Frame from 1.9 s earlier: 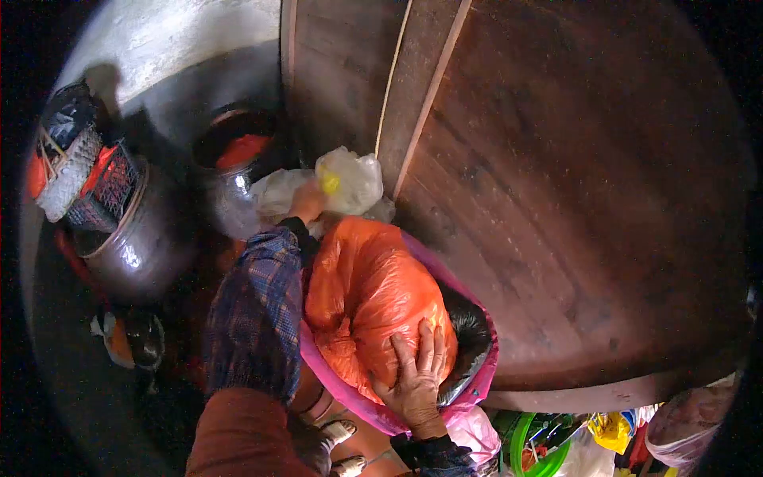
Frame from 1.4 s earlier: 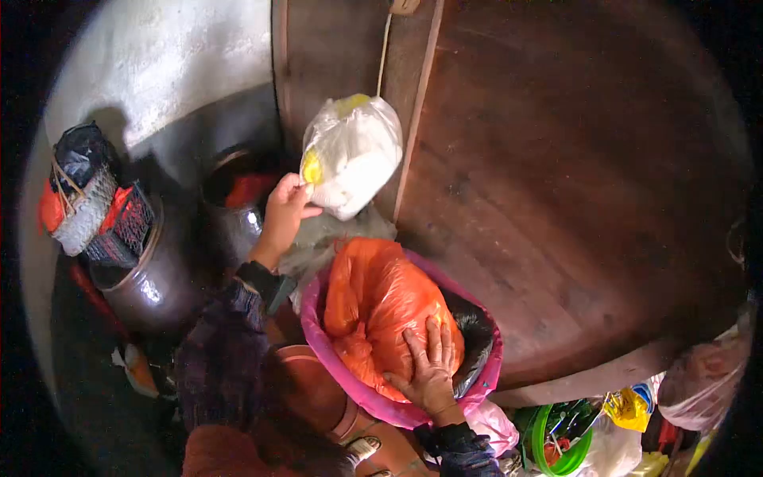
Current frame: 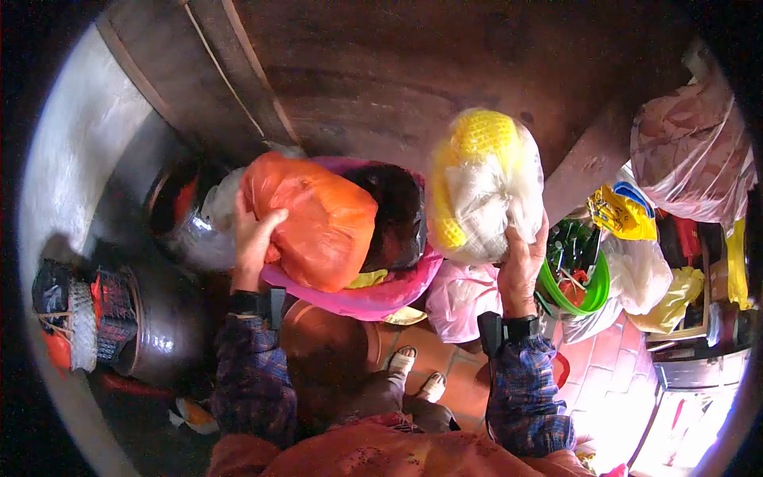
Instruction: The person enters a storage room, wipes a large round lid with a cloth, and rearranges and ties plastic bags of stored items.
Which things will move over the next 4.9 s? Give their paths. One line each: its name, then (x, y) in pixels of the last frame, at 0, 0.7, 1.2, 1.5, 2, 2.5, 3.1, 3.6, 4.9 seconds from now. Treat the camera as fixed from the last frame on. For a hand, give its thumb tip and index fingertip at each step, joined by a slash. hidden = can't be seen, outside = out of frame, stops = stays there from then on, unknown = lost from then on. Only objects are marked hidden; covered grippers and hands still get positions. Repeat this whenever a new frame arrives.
translucent white bag with yellow contents: (485, 187) (496, 185) (361, 252) (423, 279) (527, 322) (601, 352) (586, 377) (615, 390) (617, 376)
full orange plastic bag: (310, 221) (294, 209) (231, 191) (278, 200) (342, 197) stops
full black plastic bag: (391, 217) (391, 217) (356, 181) (414, 213) (521, 278) (533, 311) (530, 356) (553, 369) (556, 351)
left hand: (283, 209)/(250, 179) (237, 188)/(238, 189) (168, 163)/(172, 162) (216, 172)/(223, 168) (531, 246)/(531, 228) (513, 289)/(515, 272) (561, 393)/(579, 366) (538, 351)/(547, 336) (552, 313)/(547, 304)
right hand: (510, 229)/(531, 201) (523, 226)/(532, 204) (399, 245)/(406, 223) unknown

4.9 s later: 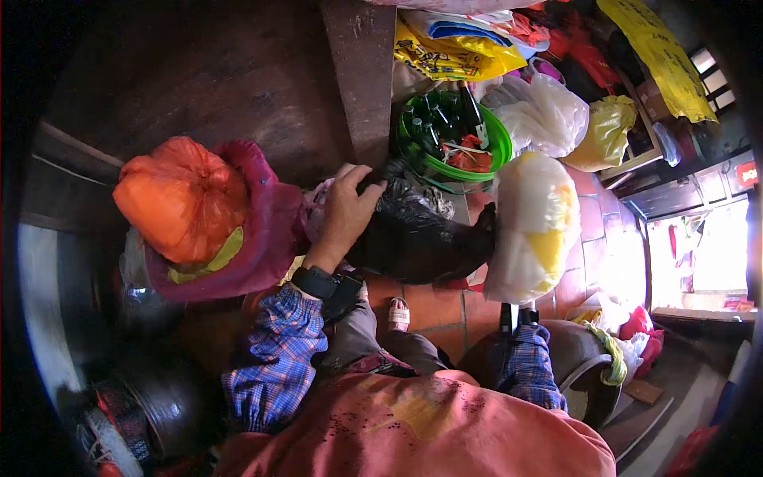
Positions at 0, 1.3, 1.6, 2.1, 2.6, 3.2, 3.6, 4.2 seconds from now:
translucent white bag with yellow contents: (533, 227) (491, 193) (436, 206) (388, 220) (404, 197) hidden hidden hidden
full black plastic bag: (417, 229) (419, 214) (427, 253) (429, 224) (428, 212) (435, 235) (425, 313) (417, 376)
left hand: (385, 190)/(377, 184) (409, 180)/(402, 118) (413, 177)/(406, 114) (411, 176)/(405, 113) (373, 153)/(373, 101) (501, 264)/(515, 228) (464, 273)/(458, 257) (463, 322)/(458, 290)
right hand: (509, 247)/(506, 225) (507, 231)/(511, 214) (477, 233)/(485, 210) (410, 235)/(407, 177) (501, 252)/(496, 245) (493, 248)/(492, 231) (485, 271)/(486, 253) (442, 362)/(427, 354)

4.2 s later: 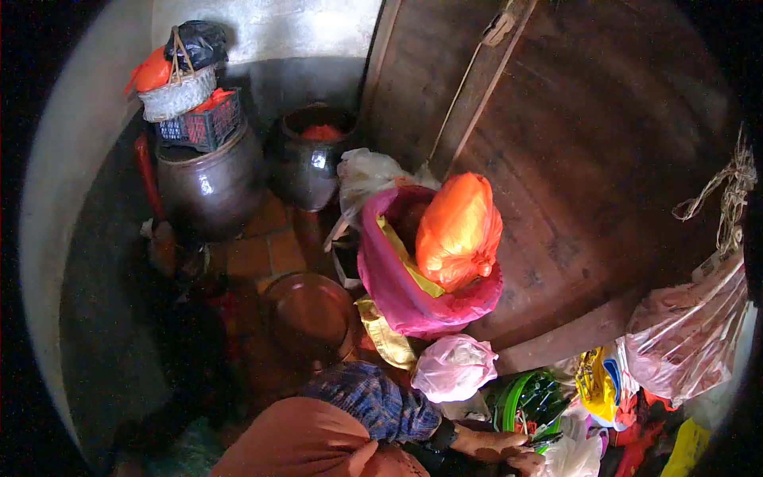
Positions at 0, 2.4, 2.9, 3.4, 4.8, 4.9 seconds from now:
full black plastic bag: (459, 466) hidden hidden hidden (511, 444) (514, 444)

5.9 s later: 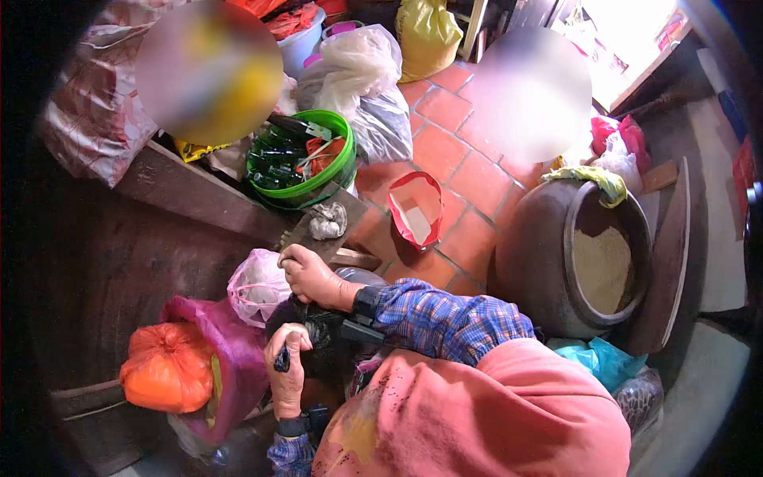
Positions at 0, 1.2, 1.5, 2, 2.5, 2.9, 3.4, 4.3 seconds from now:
full orange plastic bag: (168, 367) (168, 367) (168, 367) (168, 367) (168, 367) (168, 367) (167, 368) (168, 399)
full black plastic bag: (316, 334) (365, 213) (356, 238) (287, 277) (271, 303) (207, 342) (156, 331) (169, 346)
left hand: (296, 329)/(303, 346) (312, 267)/(304, 265) (323, 270)/(312, 268) (291, 275)/(285, 253) (272, 304)/(258, 300) (218, 319)/(213, 321) (167, 388)/(156, 412) (152, 404)/(136, 412)
right hand: (280, 265)/(278, 265) (321, 273)/(319, 257) (332, 276)/(333, 268) (298, 261)/(289, 251) (308, 250)/(304, 249) (259, 313)/(224, 272) (167, 309)/(142, 279) (189, 332)/(172, 307)

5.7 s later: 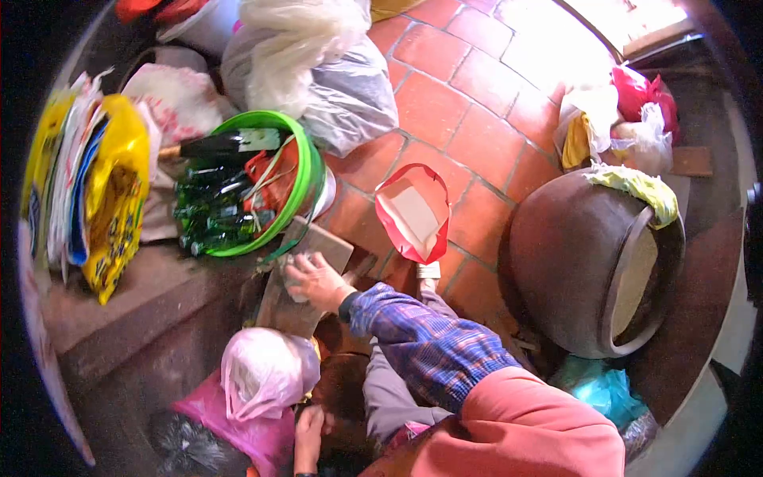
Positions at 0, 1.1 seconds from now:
red paper gift bag: (412, 215) (446, 137)
left hand: (322, 413)/(326, 412) (401, 196)/(392, 206)
right hand: (311, 297)/(294, 288) (521, 206)/(520, 191)

